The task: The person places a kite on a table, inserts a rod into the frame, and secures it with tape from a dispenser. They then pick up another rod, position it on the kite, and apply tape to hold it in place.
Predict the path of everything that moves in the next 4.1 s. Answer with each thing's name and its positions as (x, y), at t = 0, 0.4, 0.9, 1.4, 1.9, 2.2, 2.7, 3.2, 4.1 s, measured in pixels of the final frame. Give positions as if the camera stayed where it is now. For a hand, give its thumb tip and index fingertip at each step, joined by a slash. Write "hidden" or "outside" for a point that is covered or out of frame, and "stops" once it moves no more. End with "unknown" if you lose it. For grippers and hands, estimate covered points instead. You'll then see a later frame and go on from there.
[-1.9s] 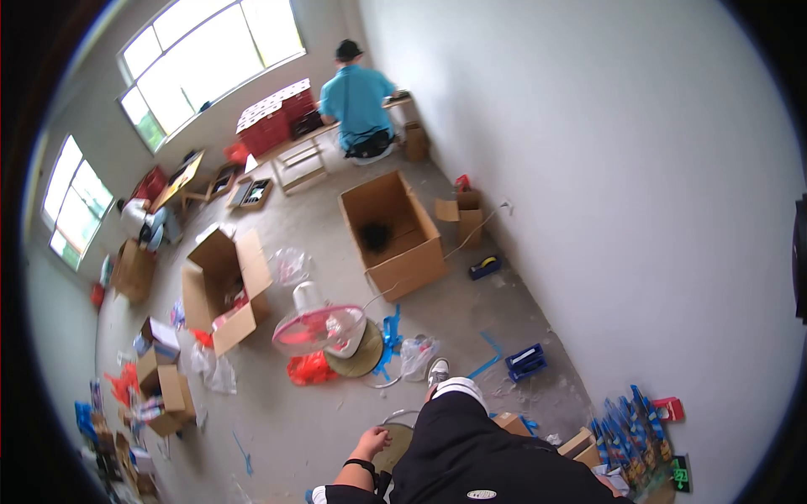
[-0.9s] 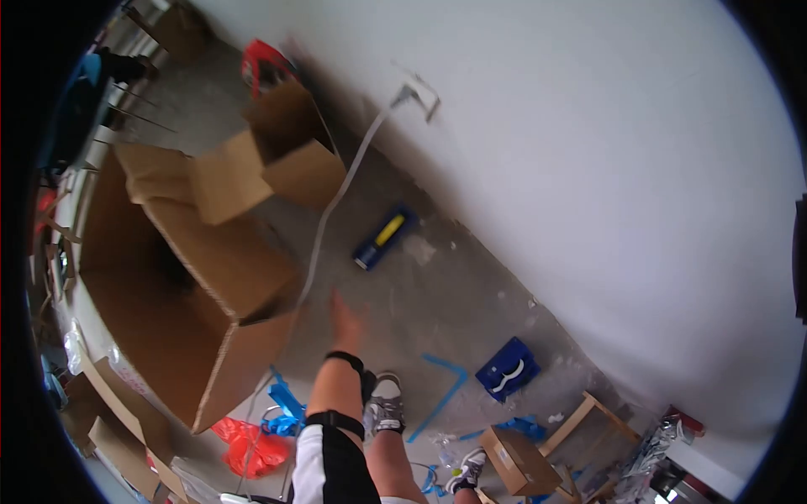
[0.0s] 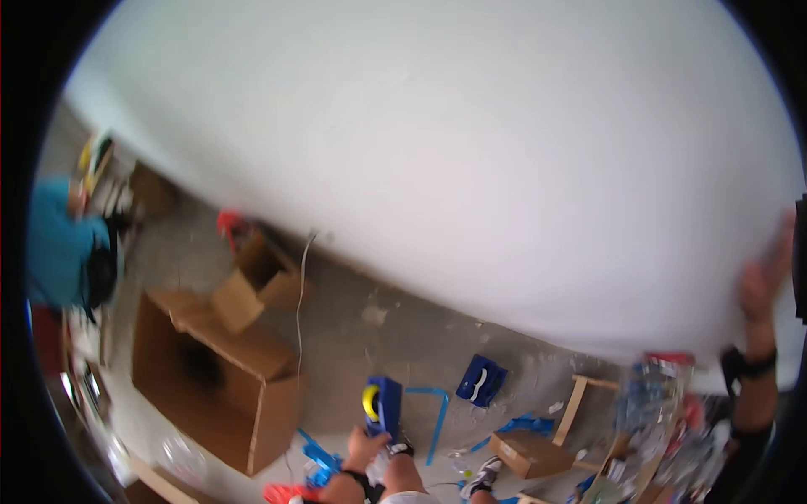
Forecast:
blue tape dispenser with yellow roll: (383, 406) (521, 475) (642, 501) outside outside (600, 501) (625, 491) (619, 498) (619, 501)
bundle of thin pale rods: hidden hidden (599, 475) (599, 475) (599, 475) (596, 473) (609, 465) (618, 463) (609, 460)

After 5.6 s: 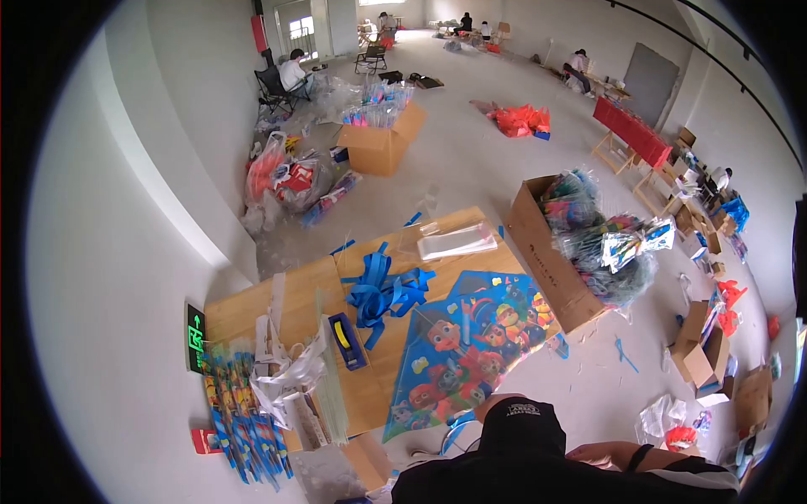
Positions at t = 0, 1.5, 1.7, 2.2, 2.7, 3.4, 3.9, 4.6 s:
left hand: (405, 496)/(409, 499) (419, 380)/(406, 368) (448, 385)/(434, 373) (451, 388)/(440, 373) unknown
right hand: (564, 460)/(564, 466) (511, 372)/(510, 354) (507, 373)/(510, 356) (520, 376)/(517, 368) (545, 367)/(540, 365) (542, 362)/(537, 363) (542, 357)/(538, 361) (541, 356)/(536, 359)

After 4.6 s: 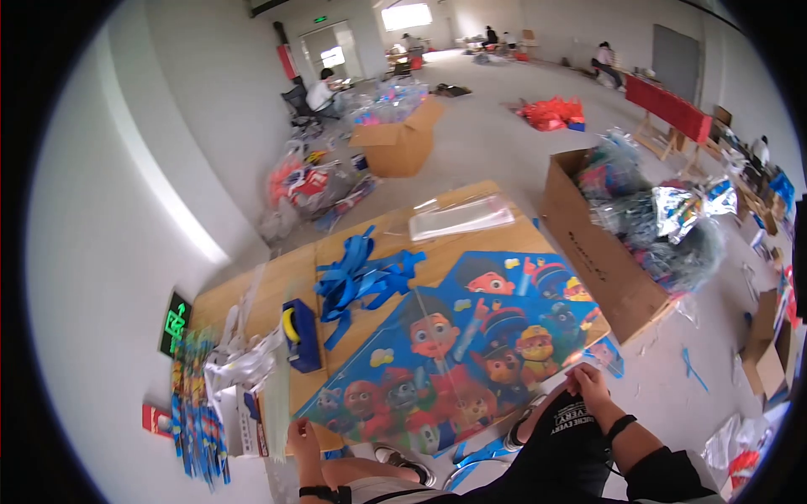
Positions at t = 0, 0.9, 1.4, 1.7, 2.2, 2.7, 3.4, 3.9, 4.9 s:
thin white kite rod: hidden hidden hidden hidden (536, 325) (535, 323) (549, 317) (542, 318) (550, 303)
left hand: (308, 425)/(305, 421) (429, 401)/(416, 377) (428, 400)/(416, 376) (428, 400)/(415, 376) (429, 402)/(416, 377) (507, 346)/(512, 336) (530, 328)/(527, 324) (528, 335)/(533, 323) (541, 330)/(533, 307)
right hand: (576, 370)/(568, 375) (495, 303)/(492, 300) (482, 282)/(484, 278) (499, 262)/(495, 254) (485, 342)/(480, 334) (559, 345)/(553, 335) (567, 338)/(563, 333) (556, 344)/(558, 323) (560, 326)/(570, 306)

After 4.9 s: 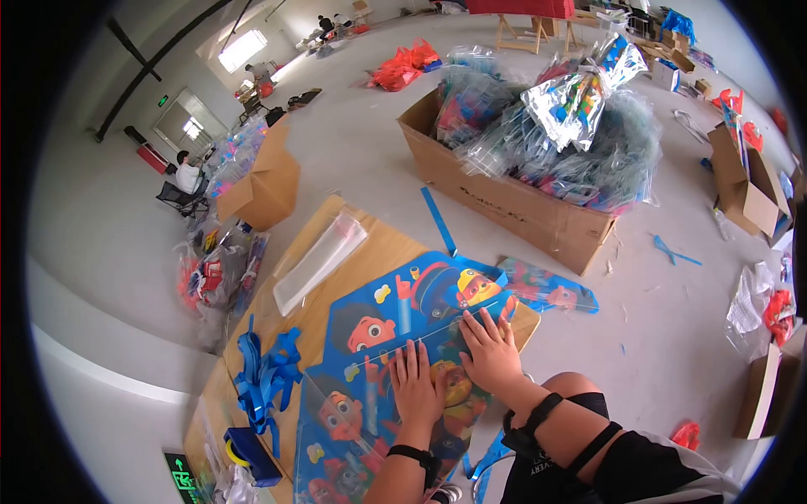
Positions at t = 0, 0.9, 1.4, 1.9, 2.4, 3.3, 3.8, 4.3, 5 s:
blue cartoon-print kite: (368, 441) (365, 441) (366, 440) (366, 440) (371, 433) (376, 422) stops
thin white kite rod: (439, 330) (438, 328) (437, 328) (439, 327) (410, 330) stops
left hand: (442, 370)/(419, 346) (426, 360)/(414, 342) (426, 361)/(413, 344) (427, 360)/(412, 341) (323, 418)/(306, 410) outside outside unknown
right hand: (464, 354)/(466, 322) (464, 356)/(465, 322) (464, 356)/(463, 322) (463, 355)/(466, 319) (463, 355)/(460, 329) (444, 393)/(453, 394) (465, 405)/(473, 390) (458, 417)/(471, 405) (471, 410)/(487, 407)

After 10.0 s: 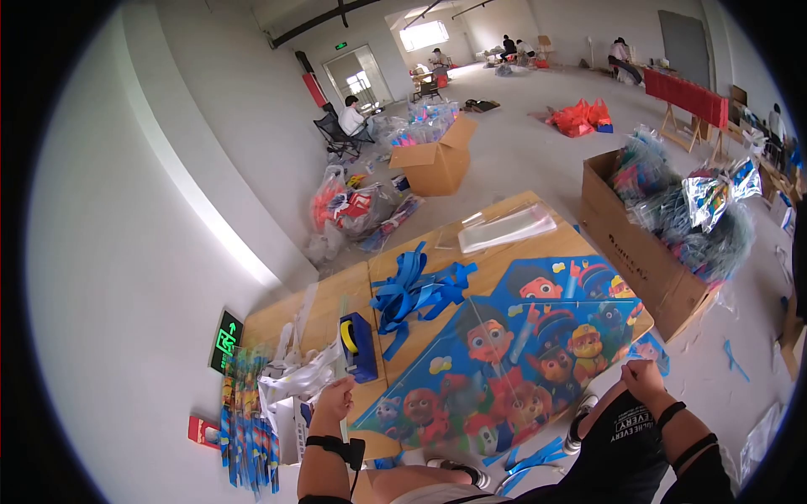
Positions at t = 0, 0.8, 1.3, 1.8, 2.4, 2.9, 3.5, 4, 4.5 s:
left hand: (351, 380)/(352, 379) (358, 471)/(362, 466) (360, 471)/(366, 472) (362, 497)/(367, 499) (379, 502)/(379, 500) (427, 489)/(421, 481) (511, 476)/(506, 472) (512, 482)/(508, 472) (462, 462)/(456, 447)
right hand: (625, 370)/(627, 377) (588, 397)/(599, 395) (406, 421)/(407, 414) (357, 374)/(363, 382) (352, 371)/(356, 373) (515, 378)/(522, 363) (713, 376)/(717, 373) (722, 366)/(724, 362) (703, 359)/(703, 357)

